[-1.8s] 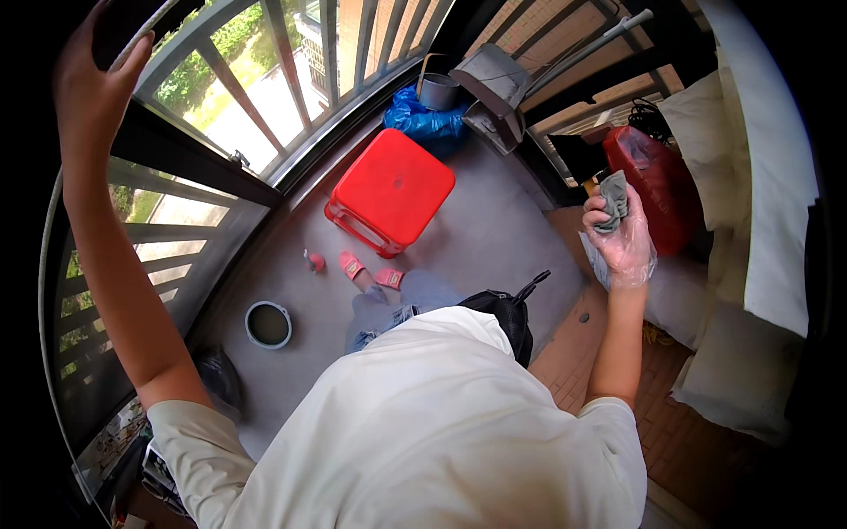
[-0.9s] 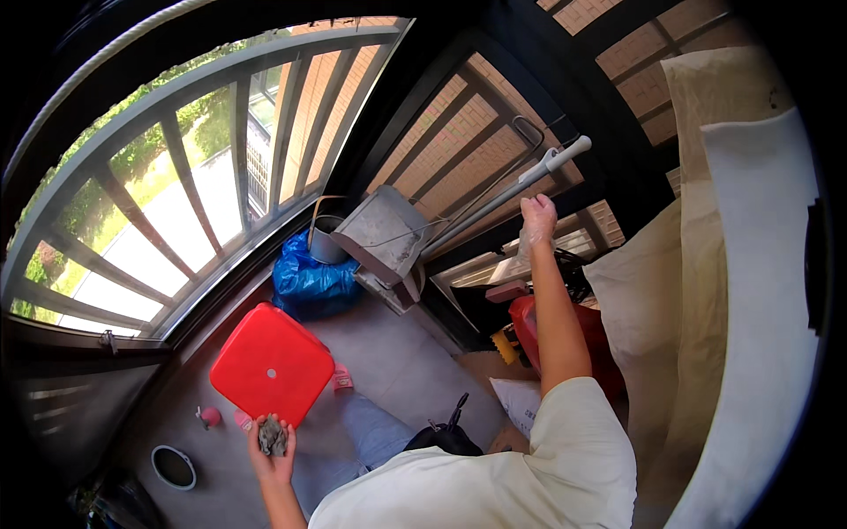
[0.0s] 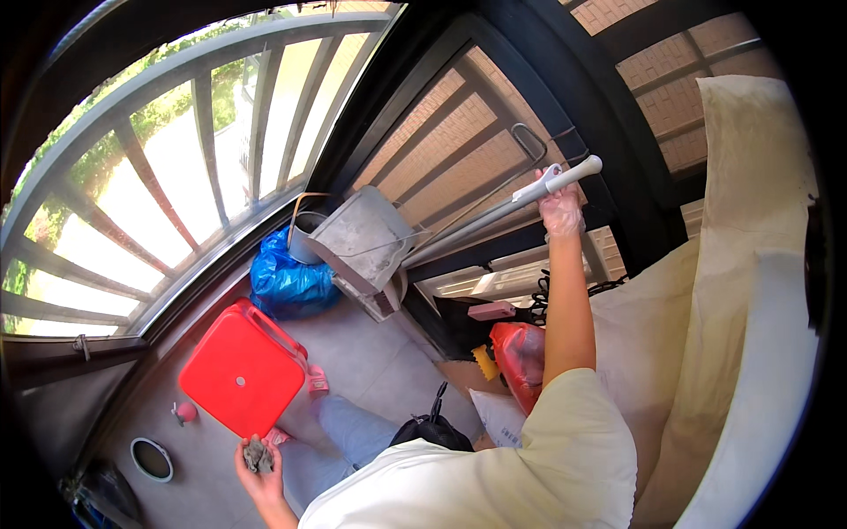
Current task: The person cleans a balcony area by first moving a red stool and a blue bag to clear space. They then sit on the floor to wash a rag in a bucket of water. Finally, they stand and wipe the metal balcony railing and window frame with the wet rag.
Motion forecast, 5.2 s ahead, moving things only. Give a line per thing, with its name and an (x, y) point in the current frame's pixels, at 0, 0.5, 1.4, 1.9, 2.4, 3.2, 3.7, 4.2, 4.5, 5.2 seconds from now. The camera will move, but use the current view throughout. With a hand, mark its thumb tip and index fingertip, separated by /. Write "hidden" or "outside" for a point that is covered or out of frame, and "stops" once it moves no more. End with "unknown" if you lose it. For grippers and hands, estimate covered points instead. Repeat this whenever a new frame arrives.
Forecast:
gray-green rag: (257, 455) (228, 446) (512, 178) (516, 166) (528, 164) (560, 281) (575, 446) outside outside outside
metal dustpan with loop handle: (361, 238) (361, 238) (362, 223) (363, 219) (368, 219) (352, 265) (356, 361) (382, 457) (393, 496) (425, 525)
gray plastic broom and dustpan set: (388, 278) (388, 278) (432, 263) (420, 267) (449, 261) (423, 299) (455, 399) (392, 483) (390, 510) (371, 526)
bent wire hook: (569, 143) (569, 143) (569, 143) (569, 143) (578, 134) (615, 234) (622, 434) outside outside outside
left hand: (236, 444)/(244, 441) (212, 427)/(221, 425) (535, 151)/(515, 153) (539, 151)/(528, 148) (547, 145)/(534, 140) (578, 235)/(564, 236) (615, 412)/(601, 424) outside outside outside
right hand: (566, 172)/(553, 170) (555, 200)/(552, 179) (562, 171)/(545, 171) (558, 167)/(545, 169) (570, 161)/(556, 162) (613, 262)/(600, 260) (621, 447)/(610, 440) outside outside outside

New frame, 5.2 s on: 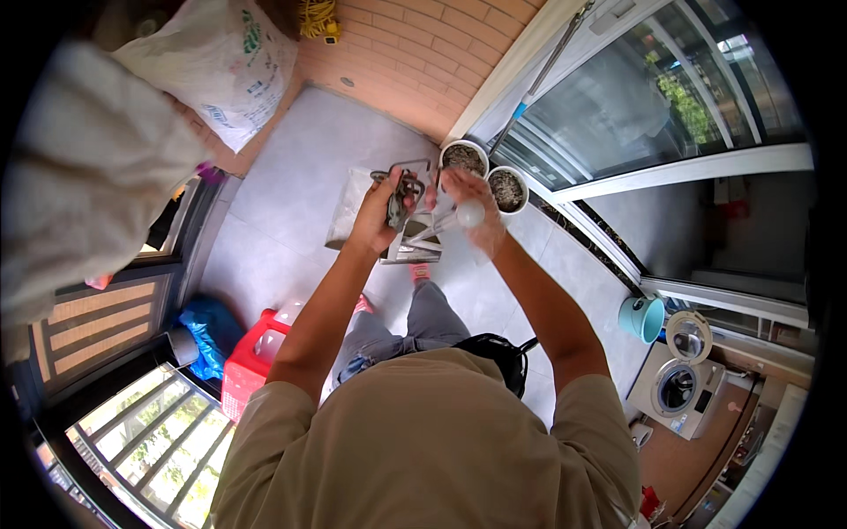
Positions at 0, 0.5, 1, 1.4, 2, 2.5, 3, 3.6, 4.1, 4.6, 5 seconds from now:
gray-green rag: (396, 209) (429, 199) (439, 151) (424, 120) (441, 149) (467, 180) (482, 187) (519, 205) (520, 195) (478, 174) (459, 201)
metal dustpan with loop handle: (357, 209) (402, 177) (410, 154) (393, 124) (415, 139) (428, 171) (434, 174) (466, 199) (470, 202) (468, 211) (459, 194)
gray plastic broom and dustpan set: (418, 241) (440, 219) (432, 210) (419, 182) (443, 211) (453, 225) (472, 237) (506, 251) (497, 244) (490, 239) (481, 239)
bent wire hook: (414, 167) (447, 173) (460, 127) (448, 96) (466, 127) (492, 160) (505, 167) (537, 188) (540, 196) (497, 180) (481, 201)
left hand: (392, 167)/(411, 179) (432, 174)/(429, 179) (447, 126)/(450, 136) (429, 97)/(436, 107) (444, 130)/(444, 135) (470, 158)/(474, 164) (488, 167)/(485, 173) (520, 188)/(519, 193) (521, 172)/(527, 181) (477, 152)/(482, 160) (465, 182)/(467, 186)
right hand: (441, 181)/(434, 189) (467, 175)/(460, 183) (481, 132)/(474, 138) (464, 101)/(456, 107) (480, 129)/(471, 138) (504, 163)/(497, 168) (516, 173)/(509, 180) (548, 190)/(542, 199) (550, 188)/(542, 191) (542, 187)/(534, 189) (565, 200)/(556, 202)

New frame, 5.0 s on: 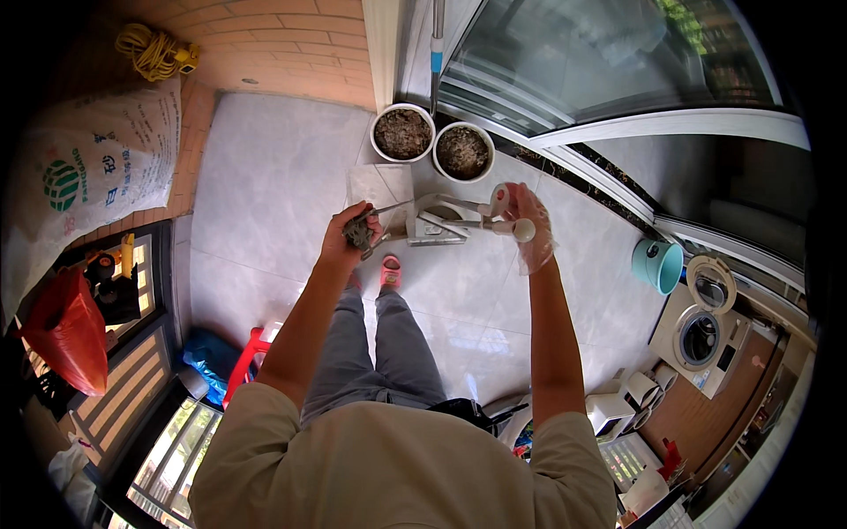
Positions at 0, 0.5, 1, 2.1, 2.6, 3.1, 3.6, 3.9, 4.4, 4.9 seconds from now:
gray-green rag: (357, 231) (360, 221) (371, 213) (307, 354) (351, 387) (342, 317) (350, 225) (347, 214) (345, 219) (354, 314)
metal dustpan with loop handle: (381, 196) (345, 198) (364, 188) (364, 197) (364, 197) (364, 197) (364, 197) (369, 189) (377, 193) (377, 193)
bent wire hook: (384, 227) (371, 232) hidden (421, 245) (423, 225) (383, 252) (379, 228) (375, 206) (368, 201) hidden
left hand: (361, 202)/(366, 206) (362, 193)/(367, 198) (372, 188)/(380, 194) (297, 334)/(302, 337) (340, 371)/(343, 369) (353, 312)/(342, 296) (356, 214)/(358, 216) (356, 205)/(344, 201) (358, 214)/(339, 201) (343, 296)/(342, 294)
right hand: (519, 191)/(508, 192) (431, 265)/(431, 262) (377, 222)/(384, 215) (438, 249)/(437, 246) (423, 228)/(426, 222) (398, 246)/(395, 247) (374, 216)/(379, 206) (375, 207)/(382, 196) (376, 213)/(384, 197) (405, 223)/(404, 209)

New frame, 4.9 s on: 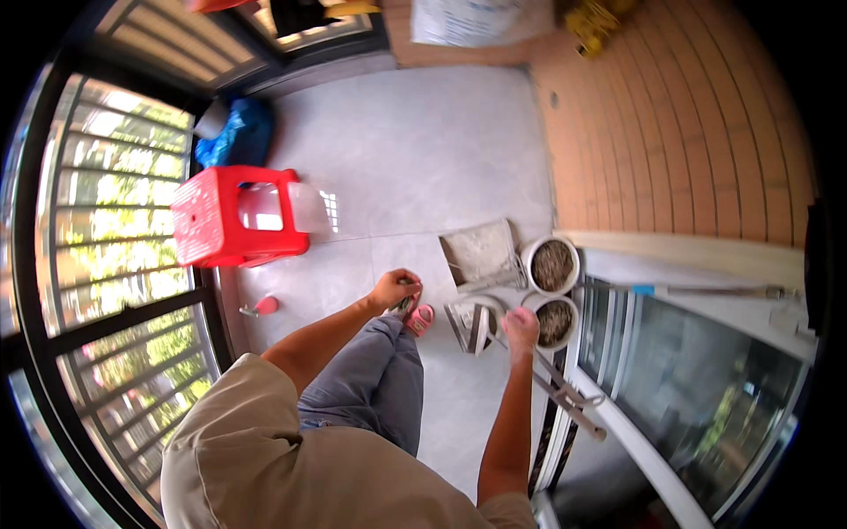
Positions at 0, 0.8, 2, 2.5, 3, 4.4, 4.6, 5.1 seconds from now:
gray-green rag: (404, 303) (269, 335) (237, 295) (210, 251) (205, 232) (231, 220) (246, 227) (248, 225)
small gray pail with tan handle: (210, 119) (210, 119) (210, 119) (221, 125) (214, 125) (409, 139) (448, 156) (452, 166)
left hand: (419, 286)/(418, 281) (257, 315)/(263, 314) (231, 285)/(237, 288) (215, 245)/(212, 246) (210, 226)/(208, 227) (240, 212)/(238, 212) (254, 220)/(252, 220) (255, 219)/(252, 220)
right hand: (505, 313)/(514, 306) (339, 256)/(343, 253) (208, 109)/(211, 110) (197, 101)/(203, 108) (197, 108)/(195, 110) (422, 132)/(431, 136) (464, 159)/(471, 155) (471, 175)/(480, 175)

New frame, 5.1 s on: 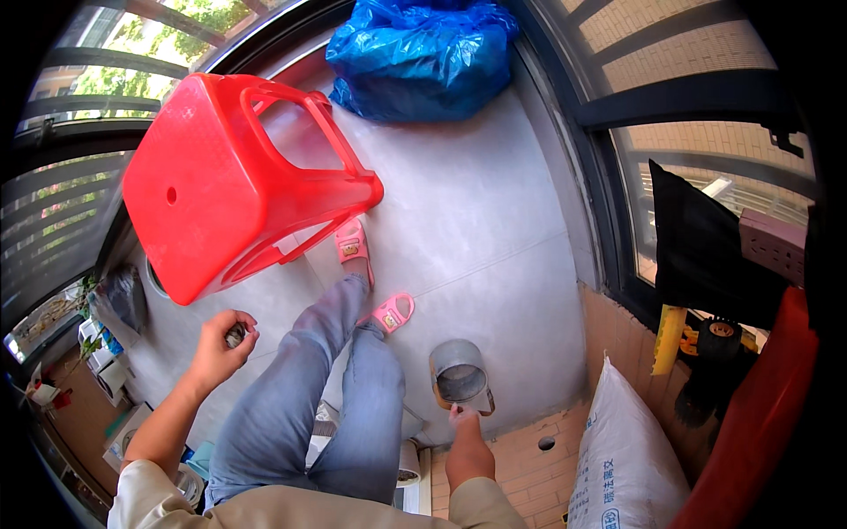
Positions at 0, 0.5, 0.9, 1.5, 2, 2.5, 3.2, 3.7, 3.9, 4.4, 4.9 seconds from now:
gray-green rag: (236, 335) (187, 269) (198, 256) (199, 262) (197, 254) (200, 250) (198, 243) (196, 241) stops
blue plastic bag: (421, 60) (421, 60) (421, 60) (419, 62) (420, 83) (423, 96) (499, 246) (532, 356) (534, 360) (547, 346) (543, 368)
left hand: (251, 337)/(247, 329) (208, 252)/(203, 251) (226, 259)/(204, 260) (226, 263)/(204, 264) (224, 259)/(202, 259) (227, 251)/(205, 256) (227, 222)/(203, 233) (224, 218)/(201, 231) (219, 216)/(197, 229) stops
right hand: (451, 403)/(454, 408) (522, 276)/(523, 273) (399, 29)/(392, 13) (424, 58)/(422, 50) (419, 91)/(428, 64) (430, 117)/(435, 113) (577, 300)/(568, 288) (578, 410)/(571, 405) (579, 406)/(574, 408) (585, 415)/(582, 412) (585, 428)/(577, 427)

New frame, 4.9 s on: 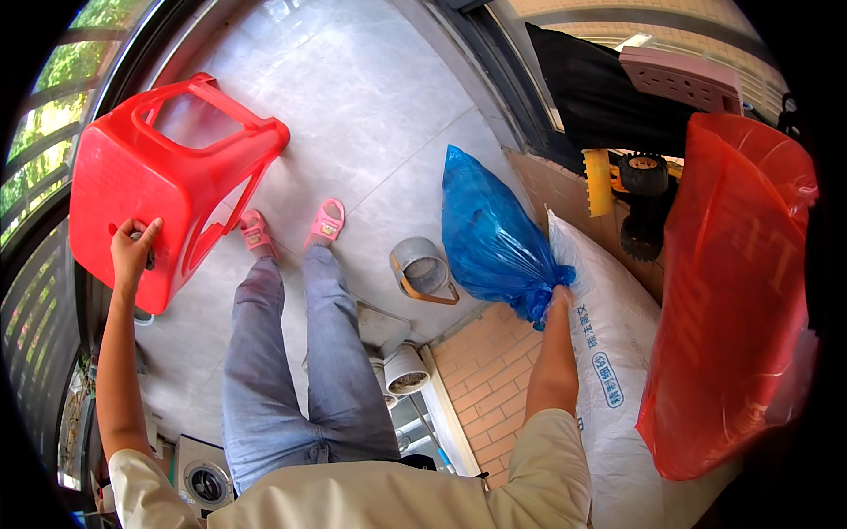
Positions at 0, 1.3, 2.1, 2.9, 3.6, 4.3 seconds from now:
gray-green rag: (144, 249) (141, 308) (175, 156) (156, 299) (161, 368) (132, 309)
red plastic stool: (167, 188) (173, 185) (275, 42) (273, 23) stops
blue plastic bag: (500, 241) (474, 225) (474, 225) (474, 225) (474, 225) hidden
left hand: (156, 217)/(147, 236) (133, 280)/(134, 258) (174, 117)/(174, 98) (179, 270)/(184, 265) (161, 372)/(157, 361) (150, 373)/(151, 369)
right hand: (558, 289)/(550, 289) (182, 143)/(210, 112) outside (127, 145)/(127, 154) (157, 371)/(155, 354) (131, 310)/(128, 304)

